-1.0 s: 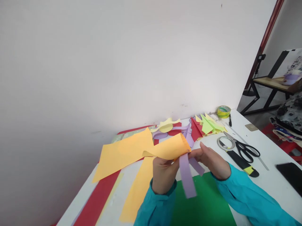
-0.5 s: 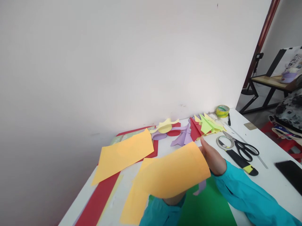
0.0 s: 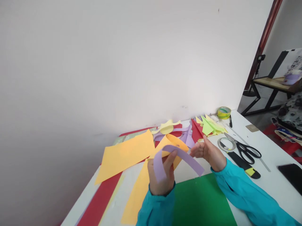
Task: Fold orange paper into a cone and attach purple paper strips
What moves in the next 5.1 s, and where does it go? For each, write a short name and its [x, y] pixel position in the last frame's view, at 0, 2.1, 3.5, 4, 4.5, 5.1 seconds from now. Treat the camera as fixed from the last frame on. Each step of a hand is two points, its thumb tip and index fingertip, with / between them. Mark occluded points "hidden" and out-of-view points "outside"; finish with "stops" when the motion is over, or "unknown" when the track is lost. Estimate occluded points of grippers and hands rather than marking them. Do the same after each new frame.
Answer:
rolled orange paper cone: [172, 146] [165, 148] [163, 159] [162, 158] [161, 157] [183, 157]
purple paper strip: [174, 150] [176, 164] [186, 179] [182, 175] [178, 171] [184, 147]
left hand: [175, 151]/[174, 146] [178, 154]/[175, 148] [182, 161]/[182, 161] unknown
right hand: [204, 134]/[192, 151] [205, 140]/[194, 162] [208, 141]/[197, 174] [205, 143]/[183, 159] [206, 133]/[192, 147] [209, 132]/[201, 142]

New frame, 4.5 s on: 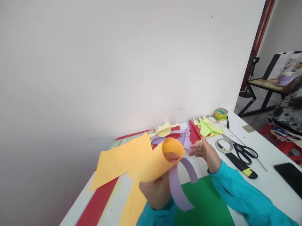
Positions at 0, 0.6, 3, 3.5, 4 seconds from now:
rolled orange paper cone: [158, 161] [181, 159] hidden hidden [155, 153]
purple paper strip: [176, 175] [182, 150] hidden hidden [172, 163]
left hand: [171, 162]/[169, 160] [177, 149]/[179, 142] unknown
right hand: [203, 135]/[190, 149] [206, 133]/[198, 144] unknown

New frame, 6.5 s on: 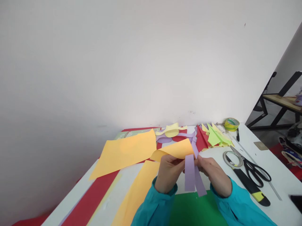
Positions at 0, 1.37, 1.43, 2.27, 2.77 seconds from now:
rolled orange paper cone: [176, 150] [174, 154] [173, 154] [179, 158] hidden
purple paper strip: [191, 171] [190, 189] [189, 182] [198, 183] [187, 195]
right hand: [197, 155]/[185, 171] [200, 152]/[195, 166] [203, 152]/[198, 169] [199, 156]/[193, 170] [199, 153]/[198, 168]

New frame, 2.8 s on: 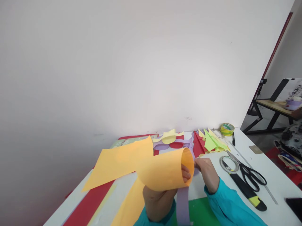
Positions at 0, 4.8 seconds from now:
right hand: [194, 158]/[194, 173] [223, 148]/[199, 162]

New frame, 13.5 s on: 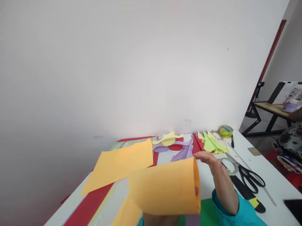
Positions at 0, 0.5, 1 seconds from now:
right hand: [217, 161]/[198, 159] [219, 172]/[200, 191] [223, 159]/[207, 173]

